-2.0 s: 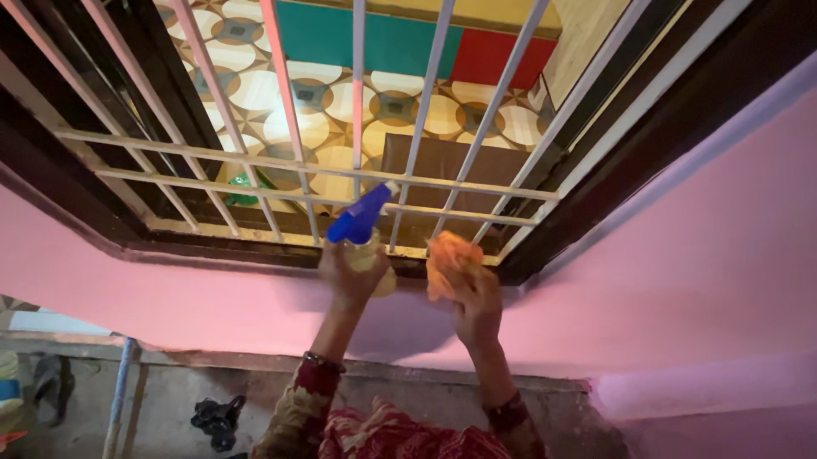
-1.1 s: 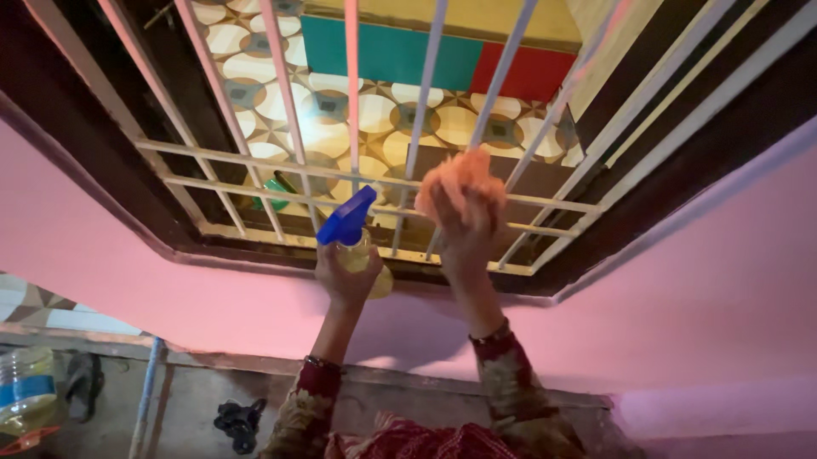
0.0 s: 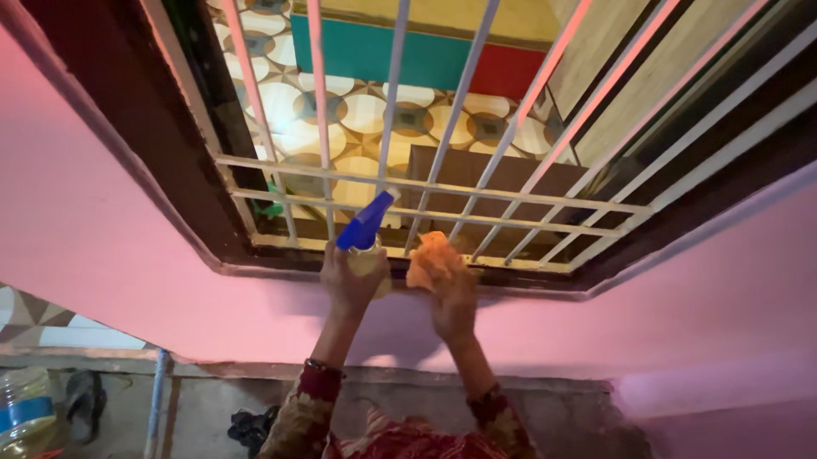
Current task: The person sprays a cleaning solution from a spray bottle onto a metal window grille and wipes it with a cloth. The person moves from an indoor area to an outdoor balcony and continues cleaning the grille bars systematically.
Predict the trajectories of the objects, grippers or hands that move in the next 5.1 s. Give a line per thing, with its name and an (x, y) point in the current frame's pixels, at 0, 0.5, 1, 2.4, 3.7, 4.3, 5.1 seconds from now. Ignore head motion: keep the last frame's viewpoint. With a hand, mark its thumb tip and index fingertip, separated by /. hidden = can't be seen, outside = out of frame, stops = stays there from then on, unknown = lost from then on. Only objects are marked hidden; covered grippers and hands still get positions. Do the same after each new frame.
spray bottle with blue trigger head: (364, 249) (307, 237) (302, 234) (302, 235) (374, 254) (381, 245) (383, 239)
orange cloth: (434, 260) (418, 211) (374, 190) (391, 211) (572, 233) (650, 213) (514, 241)
left hand: (382, 247)/(347, 229) (326, 238)/(287, 225) (324, 239)/(279, 222) (324, 240)/(279, 219) (394, 257)/(359, 238) (401, 248)/(369, 235) (403, 245)/(367, 227)
right hand: (429, 264)/(420, 249) (399, 213)/(403, 207) (358, 212)/(350, 197) (398, 207)/(404, 178) (556, 198)/(554, 194) (600, 211)/(604, 204) (506, 250)/(507, 239)

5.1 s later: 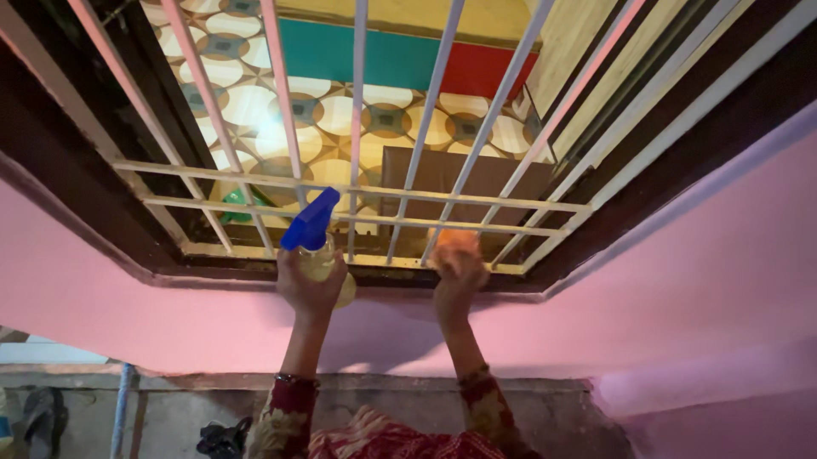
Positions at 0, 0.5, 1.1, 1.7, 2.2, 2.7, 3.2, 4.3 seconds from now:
spray bottle with blue trigger head: (315, 247) (316, 250) (315, 251) (273, 252) (212, 244) (198, 242) (138, 245) (150, 257)
orange cloth: (457, 246) (427, 239) (430, 244) (397, 241) (364, 231) (316, 241) (266, 252) (217, 255)
left hand: (339, 253)/(295, 235) (338, 253)/(292, 235) (336, 254)/(291, 234) (299, 250)/(253, 240) (244, 245)/(193, 236) (226, 245)/(176, 231) (173, 247)/(114, 234) (170, 265)/(125, 238)
right hand: (449, 255)/(450, 243) (412, 240)/(415, 235) (422, 248)/(427, 239) (401, 239)/(396, 238) (355, 248)/(367, 226) (311, 253)/(313, 234) (272, 257)/(277, 244) (210, 274)/(196, 260)

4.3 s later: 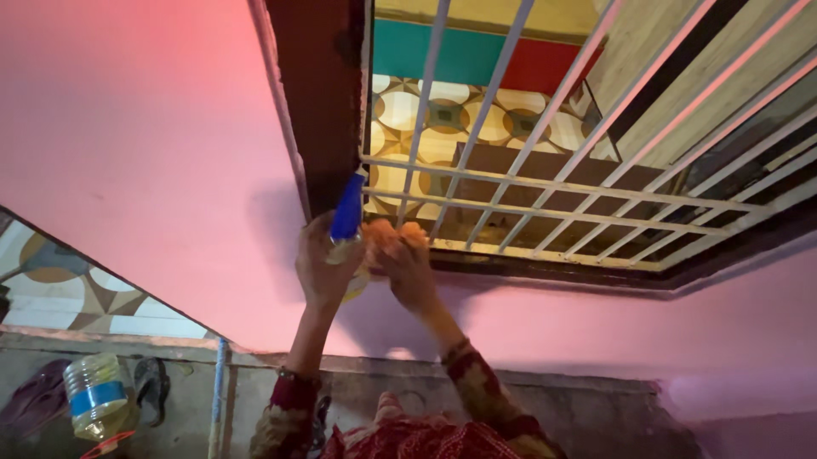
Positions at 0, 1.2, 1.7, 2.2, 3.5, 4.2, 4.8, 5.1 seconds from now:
spray bottle with blue trigger head: (346, 238) (362, 275) (346, 280) (332, 252) (354, 248) (360, 252) (345, 256) (337, 254)
orange cloth: (393, 238) (411, 232) (407, 237) (418, 185) (457, 197) (458, 255) (428, 248) (414, 149)
left hand: (361, 246)/(328, 221) (394, 223)/(390, 216) (393, 221)/(386, 217) (362, 227)/(336, 199) (377, 238)/(347, 227) (383, 246)/(350, 232) (367, 253)/(334, 240) (360, 249)/(331, 238)
right hand: (386, 256)/(377, 243) (407, 256)/(398, 244) (407, 258)/(399, 248) (410, 210)/(410, 193) (446, 215)/(452, 193) (453, 266)/(449, 250) (417, 267)/(422, 247) (405, 184)/(406, 161)

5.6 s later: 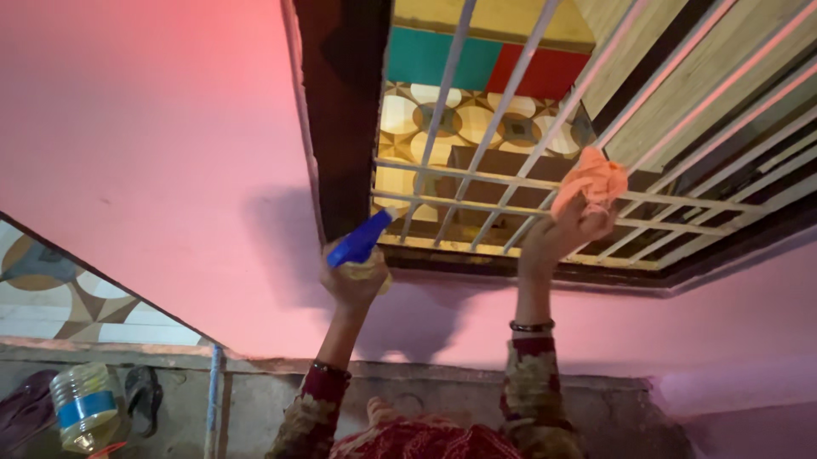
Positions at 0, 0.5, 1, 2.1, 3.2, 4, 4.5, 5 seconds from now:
spray bottle with blue trigger head: (360, 255) (389, 251) (462, 253) (556, 250) (557, 242) stops
orange cloth: (590, 185) (631, 187) (698, 189) (601, 233) (665, 237) (639, 247) (597, 228) (620, 215)
left hand: (379, 253)/(346, 239) (405, 251)/(373, 237) (479, 256)/(449, 238) (569, 252)/(546, 233) stops
right hand: (569, 181)/(583, 163) (595, 189)/(607, 165) (672, 203)/(676, 186) (601, 246)/(602, 236) (643, 249)/(673, 233) (635, 249)/(638, 240) (608, 232)/(594, 221) (622, 219)/(619, 208)

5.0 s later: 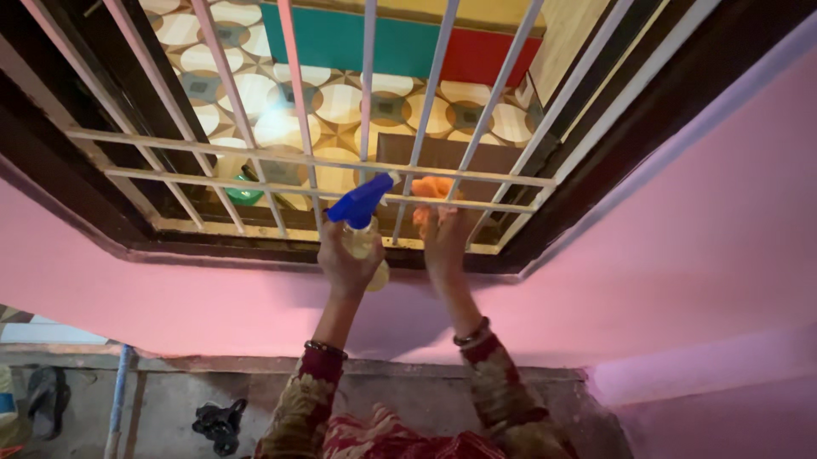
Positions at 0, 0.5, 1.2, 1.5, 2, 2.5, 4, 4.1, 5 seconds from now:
spray bottle with blue trigger head: (361, 229) (360, 230) (314, 234) (315, 235) (300, 229) (257, 229) (231, 224) (226, 222) (223, 221)
orange cloth: (434, 198) (432, 204) (390, 204) (398, 230) (393, 240) (342, 224) (324, 224) (317, 212) (312, 235)
left hand: (378, 233)/(341, 212) (376, 234)/(342, 213) (336, 235)/(300, 222) (331, 233)/(295, 214) (319, 233)/(279, 210) (279, 233)/(238, 211) (248, 229)/(207, 204) (246, 226)/(203, 203) (244, 226)/(197, 197)
right hand: (431, 201)/(437, 190) (429, 212)/(427, 199) (383, 209)/(381, 201) (392, 224)/(383, 213) (378, 244)/(380, 234) (339, 222)/(335, 217) (305, 223)/(331, 213) (301, 208)/(332, 199) (301, 235)/(322, 220)

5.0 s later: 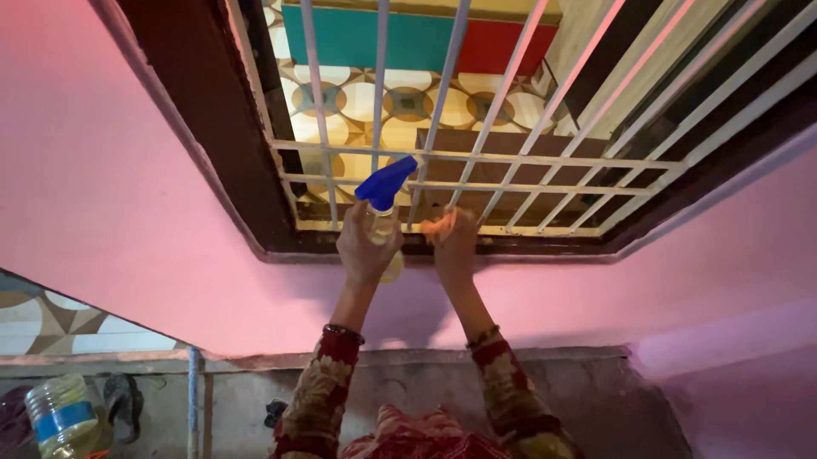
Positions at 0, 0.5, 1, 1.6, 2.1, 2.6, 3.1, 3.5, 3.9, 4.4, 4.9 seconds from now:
spray bottle with blue trigger head: (382, 217) (380, 217) (381, 216) (346, 218) (328, 221) (328, 219) (287, 218) (289, 217) (281, 222) (275, 232) (288, 240)
orange cloth: (440, 226) (437, 221) (440, 209) (421, 235) (406, 249) (407, 219) (360, 202) (352, 240) (326, 206) (329, 219) (403, 234)
left hand: (396, 220)/(363, 196) (394, 220)/(362, 200) (392, 221)/(362, 199) (364, 220)/(330, 206) (345, 223)/(311, 206) (346, 224)/(310, 203) (309, 218)/(273, 203) (306, 218)/(271, 201) (302, 222)/(268, 202) (299, 238)/(257, 223) (312, 246)/(274, 233)
right hand: (430, 226)/(450, 211) (435, 216)/(446, 206) (434, 205)/(447, 194) (417, 229)/(444, 208) (399, 244)/(408, 235) (397, 219)/(407, 215) (359, 197)/(361, 200) (355, 250)/(362, 219) (322, 214)/(330, 218) (312, 237)/(302, 222) (392, 242)/(391, 231)

